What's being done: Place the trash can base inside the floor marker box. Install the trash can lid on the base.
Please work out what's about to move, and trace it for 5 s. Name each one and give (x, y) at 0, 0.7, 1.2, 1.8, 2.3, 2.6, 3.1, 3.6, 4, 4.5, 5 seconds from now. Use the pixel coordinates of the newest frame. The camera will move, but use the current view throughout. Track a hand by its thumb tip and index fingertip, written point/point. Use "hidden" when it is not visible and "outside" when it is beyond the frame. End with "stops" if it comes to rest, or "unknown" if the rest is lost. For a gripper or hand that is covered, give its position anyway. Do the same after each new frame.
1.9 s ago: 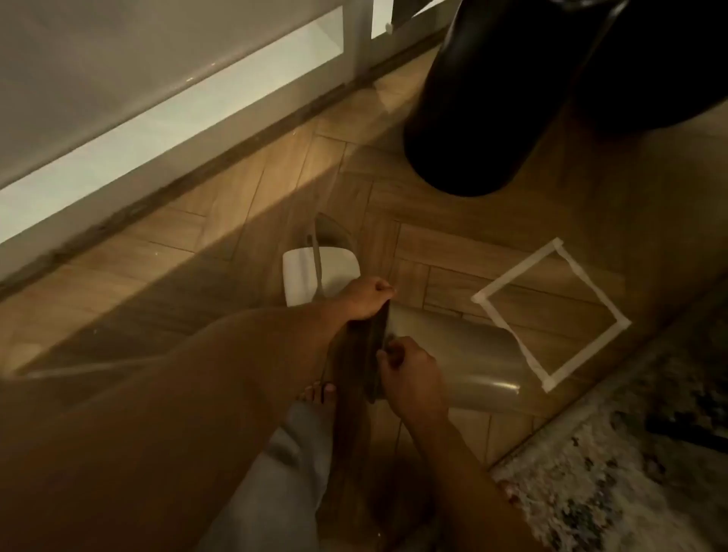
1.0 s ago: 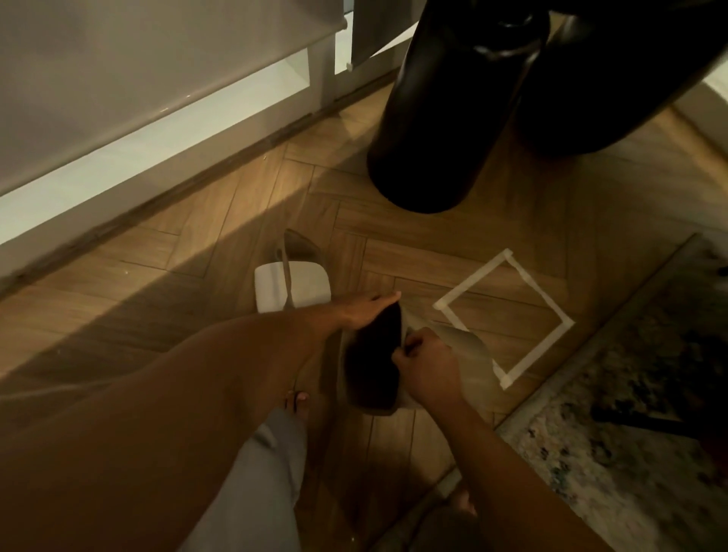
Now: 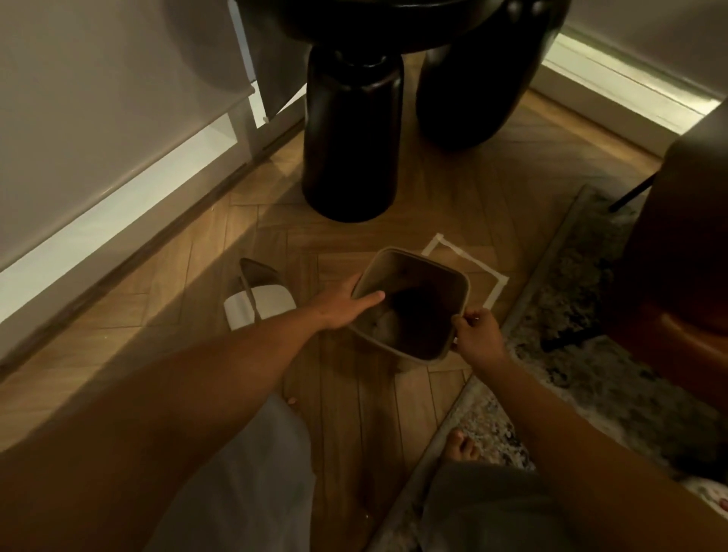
beige trash can base: (409, 305) (418, 348) (417, 353) (406, 366) (410, 341) stops
trash can lid with white swing flap: (258, 304) (258, 304) (258, 304) (258, 304) (261, 303) (260, 304) (260, 303) (285, 261) (346, 224) (428, 231) (443, 267)
left hand: (385, 292)/(377, 275) (378, 376)/(394, 309) (376, 380)/(391, 306) (339, 306)/(331, 287) (251, 298)/(240, 297) (249, 294)/(244, 299) (251, 293)/(255, 299) (276, 262)/(278, 262) (332, 271)/(338, 262) (367, 218)/(359, 207) (408, 254)/(400, 240)
right hand: (456, 316)/(459, 316) (431, 387)/(453, 343) (428, 393)/(459, 347) (372, 337)/(376, 306) (291, 310)/(293, 295) (265, 319)/(272, 309) (259, 319)/(263, 320) (302, 263)/(305, 260) (386, 222)/(382, 233) (483, 248)/(472, 236) (499, 309)/(490, 294)

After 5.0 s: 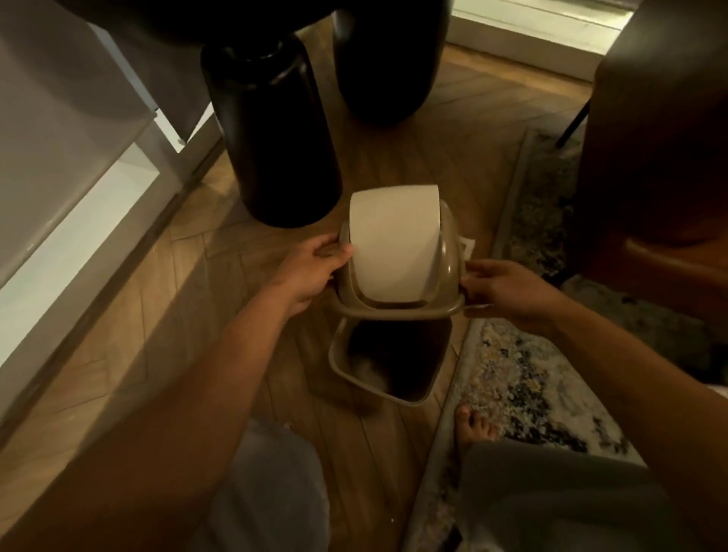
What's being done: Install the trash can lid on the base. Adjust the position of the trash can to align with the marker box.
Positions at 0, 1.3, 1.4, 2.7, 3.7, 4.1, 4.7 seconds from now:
trash can lid with white swing flap: (398, 250) (395, 335) (395, 335) (393, 338) (401, 342) stops
left hand: (351, 250)/(343, 236) (355, 330)/(351, 300) (356, 330)/(351, 299) (362, 309)/(357, 282) (379, 357)/(360, 317) (361, 386)/(349, 313) (380, 362)/(344, 309)
right hand: (460, 281)/(449, 268) (446, 362)/(445, 377) (450, 357)/(448, 371) (416, 307)/(414, 294) (406, 385)/(436, 344) (403, 411)/(450, 343) (402, 380)/(463, 337)

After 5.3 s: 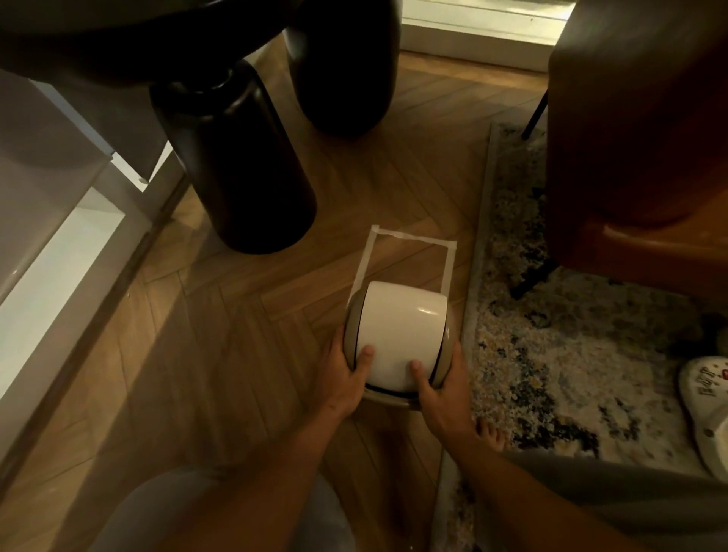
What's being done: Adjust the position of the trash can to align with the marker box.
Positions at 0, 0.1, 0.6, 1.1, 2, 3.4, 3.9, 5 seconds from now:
beige trash can base: hidden hidden hidden (412, 292) (429, 235) (412, 265) (411, 265) (412, 255)
trash can lid with white swing flap: (399, 339) (404, 328) (417, 272) (423, 237) (443, 176) (422, 208) (423, 210) (422, 198)
left hand: (371, 344)/(350, 323) (376, 335)/(354, 315) (399, 283)/(371, 260) (410, 261)/(381, 226) (431, 197)/(402, 172) (400, 247)/(382, 204) (400, 246)/(381, 203) (386, 238)/(373, 203)
right hand: (411, 360)/(448, 330) (412, 353)/(450, 324) (423, 299)/(459, 268) (428, 264)/(459, 232) (447, 199)/(480, 181) (429, 253)/(461, 206) (428, 254)/(462, 206) (435, 246)/(465, 192)

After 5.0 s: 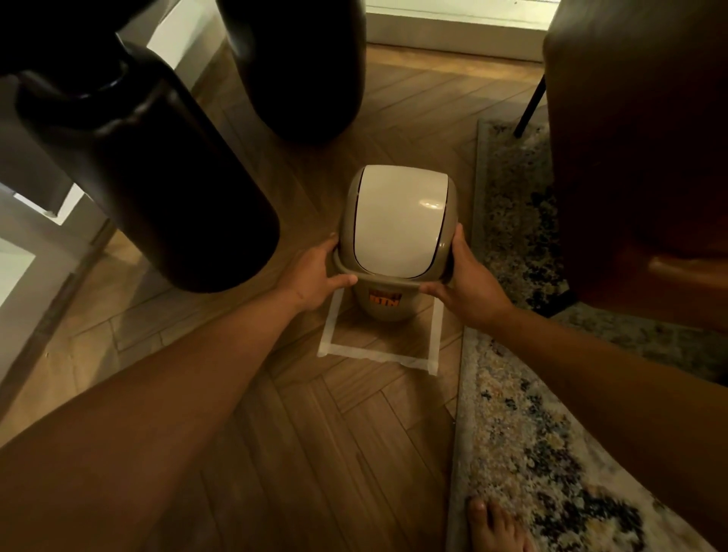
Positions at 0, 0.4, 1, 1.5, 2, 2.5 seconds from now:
right hand: (419, 288)/(454, 215) (421, 288)/(455, 213) (422, 288)/(455, 214) (421, 288)/(447, 230) stops

